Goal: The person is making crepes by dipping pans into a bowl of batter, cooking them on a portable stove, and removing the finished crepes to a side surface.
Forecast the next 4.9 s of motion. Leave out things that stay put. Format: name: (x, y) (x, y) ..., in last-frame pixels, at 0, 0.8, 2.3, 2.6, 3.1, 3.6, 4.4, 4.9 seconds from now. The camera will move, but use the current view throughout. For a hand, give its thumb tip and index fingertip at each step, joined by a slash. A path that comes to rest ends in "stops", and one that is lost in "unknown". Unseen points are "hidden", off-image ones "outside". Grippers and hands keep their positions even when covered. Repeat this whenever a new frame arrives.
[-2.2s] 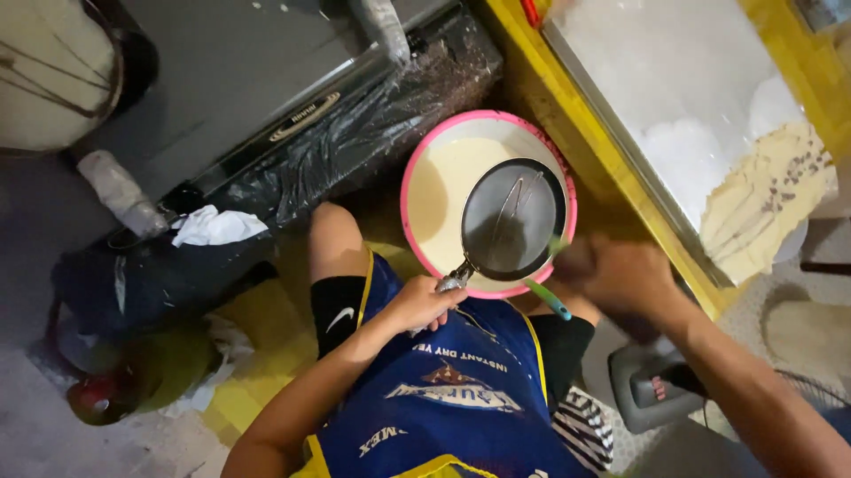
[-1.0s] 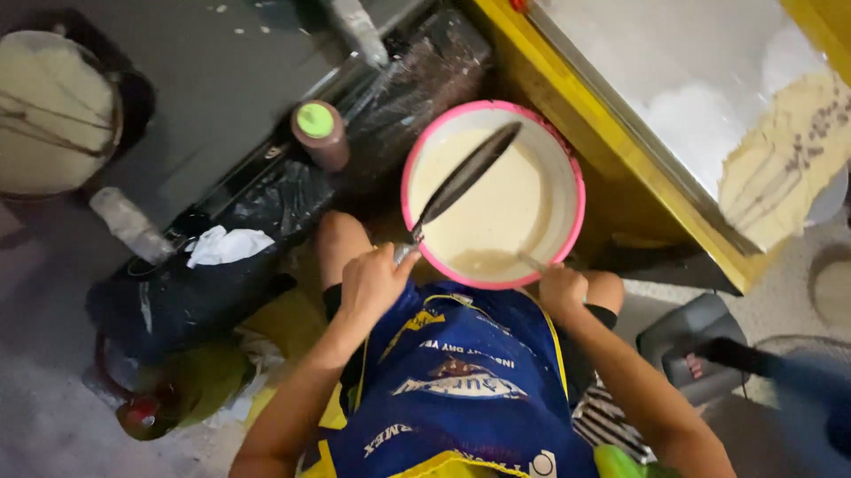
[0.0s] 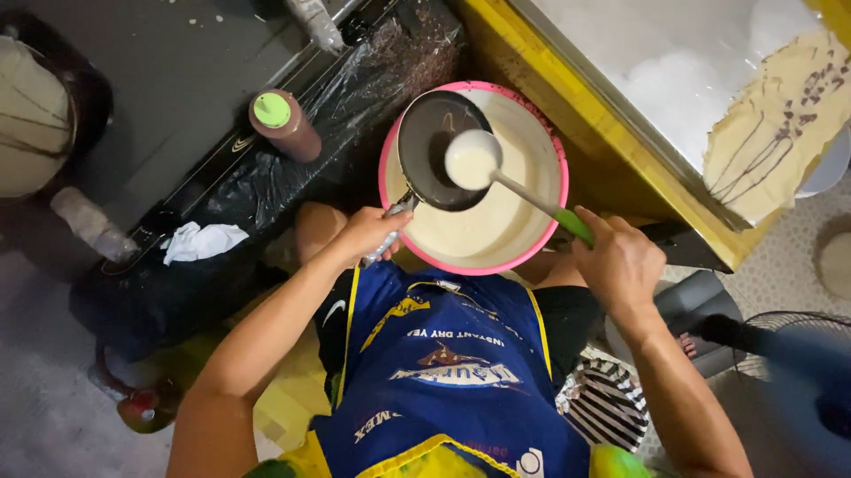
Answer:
small black frying pan with taped handle: (445, 150) (440, 112) (537, 166) (460, 142) (472, 168) (441, 149) outside outside
small black frying pan with taped handle: (316, 24) (316, 24) (316, 24) (316, 24) (316, 24) (316, 24) outside (786, 76)
ladle with green handle: (521, 191) (521, 139) (553, 155) (579, 180) (522, 243) (549, 255) stops
left hand: (410, 214)/(400, 234) (432, 217)/(437, 236) (481, 262)/(473, 275) (424, 226)/(406, 231) (395, 233)/(387, 220) (405, 233)/(393, 239) outside/(319, 9) (279, 22)/(329, 54)
right hand: (581, 241)/(583, 213) (591, 210)/(582, 177) (608, 226)/(616, 193) (606, 238)/(620, 213) (547, 264)/(545, 260) (528, 196)/(536, 196) outside (752, 189)/(736, 167)

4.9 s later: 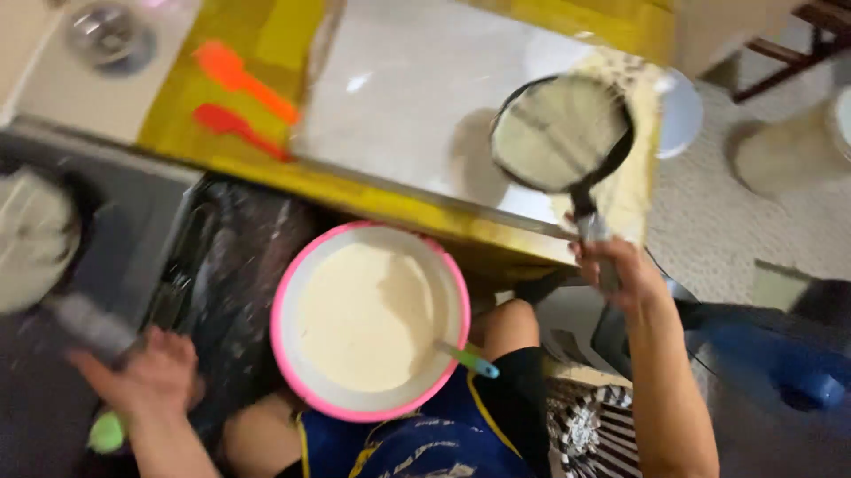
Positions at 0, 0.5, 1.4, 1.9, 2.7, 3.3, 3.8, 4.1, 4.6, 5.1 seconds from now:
small black frying pan with taped handle: (561, 133) (625, 54) (1, 441) outside (382, 371) outside (247, 391) (312, 363) (309, 347) (290, 345)
ladle with green handle: (463, 356) (463, 356) (463, 356) (463, 356) (463, 356) (463, 356) (476, 344) (445, 327) (446, 332) (380, 346)
chocolate squeeze bottle with green cap: (133, 414) (133, 414) (176, 388) (202, 372) (487, 372) (177, 385) (151, 396) stops
left hand: (70, 360)/(146, 339) (354, 381)/(383, 411) outside outside (393, 451)/(389, 466) outside outside (324, 442)/(313, 461) (305, 418)/(290, 435) (299, 401)/(310, 421)
right hand: (586, 245)/(568, 222) (646, 151)/(660, 114) (248, 366)/(269, 372) (178, 405)/(182, 344) (465, 407)/(474, 341) (166, 424)/(171, 359) (452, 354)/(461, 344) (480, 322)/(481, 323) (516, 339)/(500, 322) (463, 359)/(440, 344)

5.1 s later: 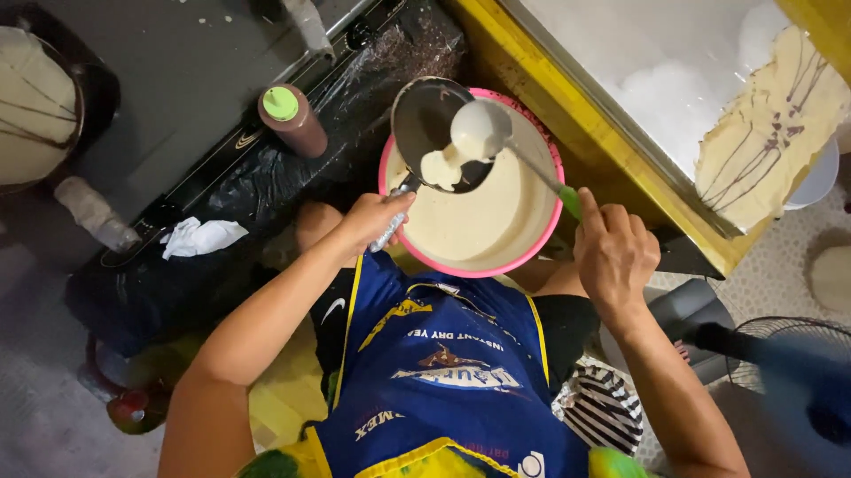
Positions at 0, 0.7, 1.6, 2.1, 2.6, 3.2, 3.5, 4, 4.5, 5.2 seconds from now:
small black frying pan with taped handle: (443, 134) (465, 110) (505, 166) (527, 151) (524, 140) (546, 159) (534, 156) (543, 168) (543, 171) (528, 163)
ladle with green handle: (532, 167) (527, 162) (583, 140) (539, 140) (621, 137) (584, 129) (609, 130) (588, 133) (575, 147) (611, 165)
left hand: (413, 194)/(405, 220) (451, 223)/(449, 238) (457, 257)/(446, 269) (484, 269)/(474, 275) (459, 252)/(442, 255) (474, 265)/(461, 267) (465, 259)/(450, 264) (473, 261)/(458, 269) (470, 255)/(459, 266) (460, 259)/(445, 265)
right hand: (591, 219)/(584, 192) (603, 211)/(596, 202) (628, 218)/(632, 185) (629, 199)/(613, 176) (691, 217)/(679, 192) (643, 191)/(643, 186) (678, 212)/(665, 198) (649, 199)/(640, 197) (637, 216)/(621, 203) (662, 240)/(657, 227)

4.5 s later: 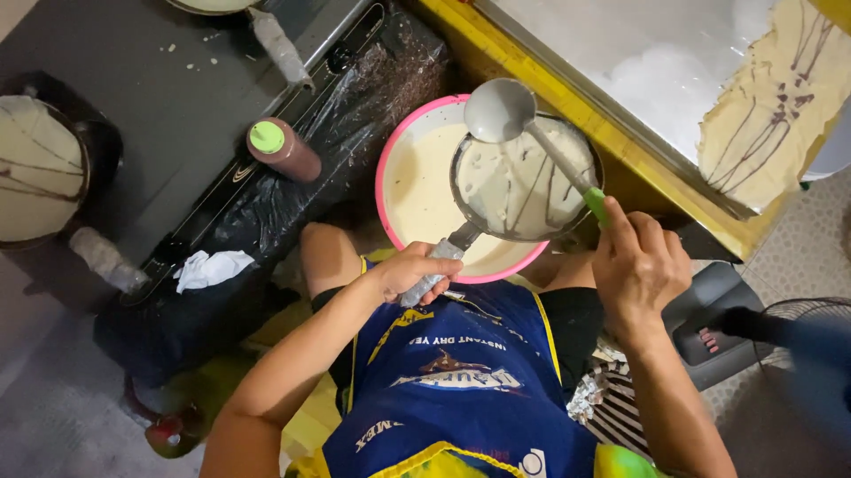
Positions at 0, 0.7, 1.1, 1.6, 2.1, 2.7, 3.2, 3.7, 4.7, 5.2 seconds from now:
small black frying pan with taped handle: (527, 175) (512, 169) (460, 182) (428, 168) (470, 161) (446, 123) (304, 80) outside (61, 174) hidden
small black frying pan with taped handle: (37, 169) (37, 169) (37, 169) (37, 169) (37, 169) (37, 169) (37, 169) (35, 167) (595, 128) outside
ladle with green handle: (551, 151) (591, 164) (591, 163) (536, 213) (524, 188) (525, 248) (512, 260) (519, 262) (532, 267) (532, 267)
left hand: (462, 266)/(452, 277) (453, 271)/(439, 278) (417, 265)/(408, 278) (403, 263)/(374, 270) (434, 253)/(421, 263) (414, 255)/(407, 250) (367, 279)/(375, 281) (134, 404)/(143, 409) (78, 247)/(113, 238) unknown
right hand: (625, 213)/(605, 202) (653, 235)/(646, 223) (618, 234)/(635, 210) (573, 256)/(568, 233) (574, 257)/(578, 232) (554, 276)/(548, 260) (534, 266)/(538, 274) (81, 242)/(104, 268) (631, 245)/(610, 242) (817, 143)/outside

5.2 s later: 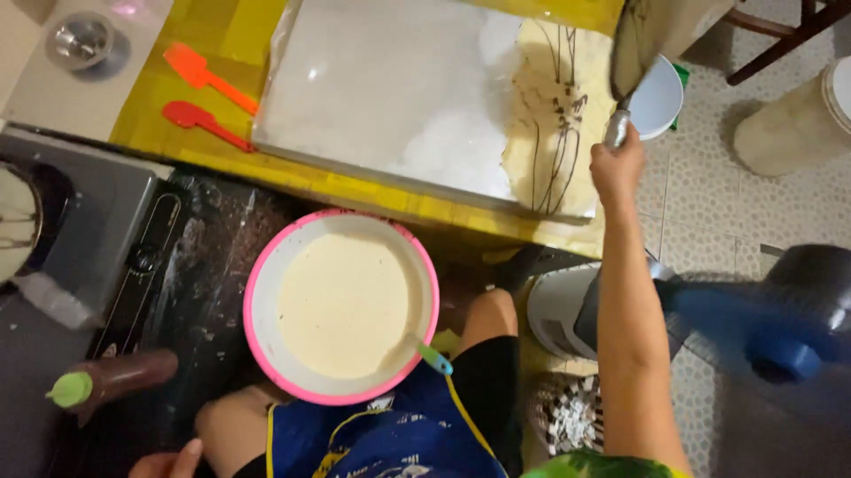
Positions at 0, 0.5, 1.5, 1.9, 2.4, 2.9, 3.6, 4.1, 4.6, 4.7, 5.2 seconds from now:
small black frying pan with taped handle: (636, 42) (588, 29) (224, 212) (224, 265) (251, 258) outside (324, 333) (358, 319) (91, 423) outside (256, 345)
ladle with green handle: (428, 353) (428, 353) (428, 353) (428, 353) (428, 353) (428, 353) (428, 353) (428, 353) (428, 353) (423, 353) (400, 350)
chocolate squeeze bottle with green cap: (117, 377) (117, 377) (117, 377) (117, 377) (117, 377) (117, 377) (311, 385) (385, 343) (169, 354) (128, 388) (106, 392)
right hand: (601, 147)/(621, 121) (615, 127)/(629, 85) (433, 201)/(433, 195) (539, 79)/(536, 86) (530, 71)/(539, 70) (213, 376)/(191, 302) (326, 418)/(311, 351) (403, 397)/(404, 332) (172, 392)/(171, 332) (136, 419)/(130, 360) (407, 358)/(417, 330)

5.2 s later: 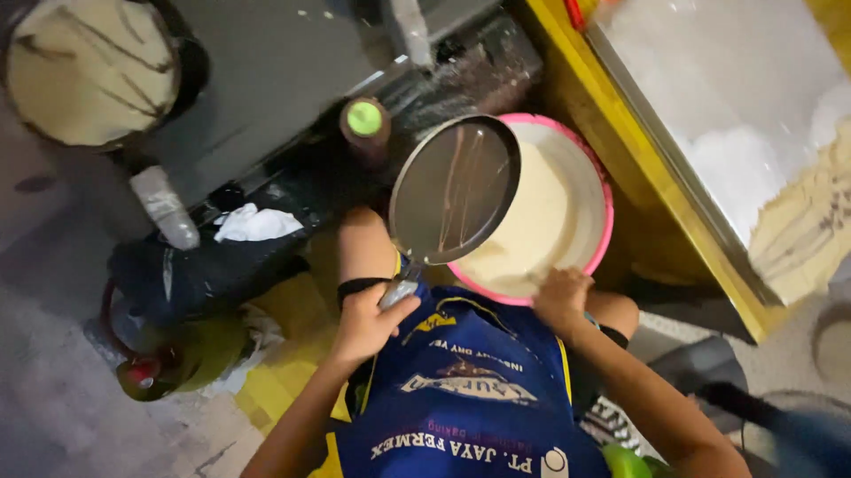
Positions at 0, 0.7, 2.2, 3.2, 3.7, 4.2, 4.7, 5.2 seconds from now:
small black frying pan with taped handle: (410, 29) (410, 29) (410, 29) (410, 29) (410, 29) (410, 29) (410, 29) outside
small black frying pan with taped handle: (455, 189) (513, 198) (563, 209) (595, 212) (523, 191) (532, 199) (504, 180) outside
ladle with green handle: (543, 280) (617, 265) (623, 228) (627, 228) (606, 269) (558, 289) (578, 287) (578, 287)
left hand: (414, 301)/(394, 311) (455, 246)/(427, 245) (520, 248)/(504, 269) (527, 295)/(517, 302) (461, 253)/(439, 246) (455, 246)/(440, 238) (465, 261)/(453, 262) (463, 89)/(464, 110)
right hand: (527, 290)/(550, 276) (662, 303)/(663, 298) (645, 290)/(658, 260) (643, 295)/(660, 264) (616, 307)/(625, 294) (575, 311)/(563, 296) (558, 162)/(558, 149) outside

